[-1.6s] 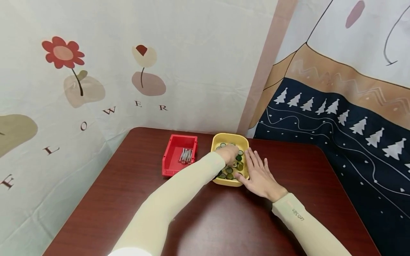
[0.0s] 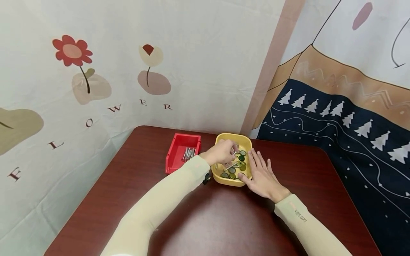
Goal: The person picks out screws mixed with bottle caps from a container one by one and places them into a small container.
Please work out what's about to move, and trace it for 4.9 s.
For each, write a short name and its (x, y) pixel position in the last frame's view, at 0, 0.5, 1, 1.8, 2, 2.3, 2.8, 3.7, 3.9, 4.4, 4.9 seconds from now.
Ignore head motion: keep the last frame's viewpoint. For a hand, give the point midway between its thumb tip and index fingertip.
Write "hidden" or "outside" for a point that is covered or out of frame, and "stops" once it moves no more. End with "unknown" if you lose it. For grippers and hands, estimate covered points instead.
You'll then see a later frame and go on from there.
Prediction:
silver screw: (236, 151) (226, 150) (218, 147) (206, 144) (204, 142) (200, 140) (195, 140) (189, 144) (189, 146) (189, 148) hidden
left hand: (231, 155) (222, 153) (214, 150) (202, 145) (200, 143) (197, 141) (190, 141) (185, 146) stops

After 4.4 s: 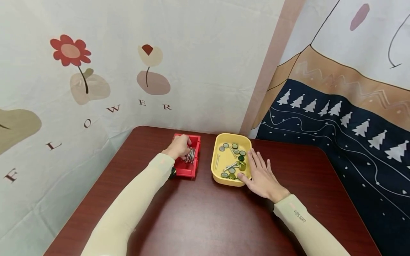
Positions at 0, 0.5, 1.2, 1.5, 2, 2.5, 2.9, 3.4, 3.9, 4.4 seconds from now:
left hand: (184, 147) (184, 144) (202, 142) (214, 144) (223, 150) (223, 153) (223, 157) stops

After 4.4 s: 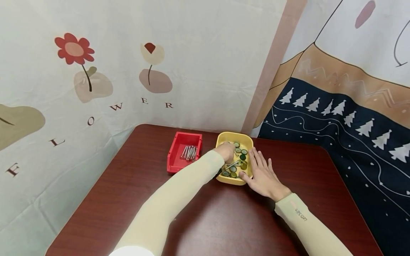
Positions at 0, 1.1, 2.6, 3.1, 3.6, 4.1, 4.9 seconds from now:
silver screw: hidden (229, 151) (207, 144) (199, 140) (191, 140) (188, 143) (189, 147)
left hand: (225, 156) (225, 153) (203, 144) (195, 141) (187, 141) (184, 145) (186, 145)

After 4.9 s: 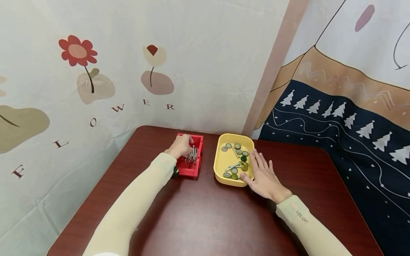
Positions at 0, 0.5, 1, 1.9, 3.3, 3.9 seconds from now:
left hand: (187, 146) (190, 143) (203, 144) (230, 152) (232, 156) (230, 162)

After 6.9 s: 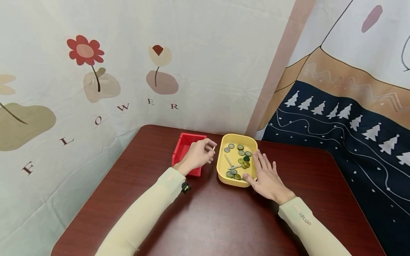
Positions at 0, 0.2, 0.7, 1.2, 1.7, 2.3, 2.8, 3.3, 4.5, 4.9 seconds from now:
silver screw: (213, 149) (210, 148) (205, 145) (199, 144) (194, 143) hidden hidden hidden hidden hidden
left hand: (210, 149) (207, 148) (201, 145) (194, 144) (190, 142) (191, 142) (206, 140) (224, 151) (229, 161) (230, 161)

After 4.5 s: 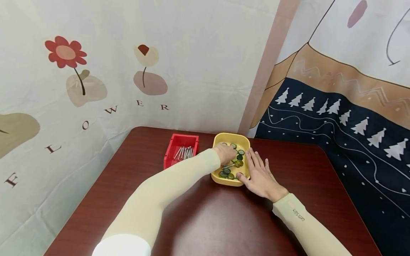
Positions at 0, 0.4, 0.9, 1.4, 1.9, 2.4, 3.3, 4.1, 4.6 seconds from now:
silver screw: hidden hidden hidden (226, 153) (216, 159) (210, 161) (197, 152) (189, 145) (187, 148)
left hand: (223, 160) (223, 160) (224, 160) (224, 158) (216, 157) (209, 157) (196, 149) (185, 144) (182, 148)

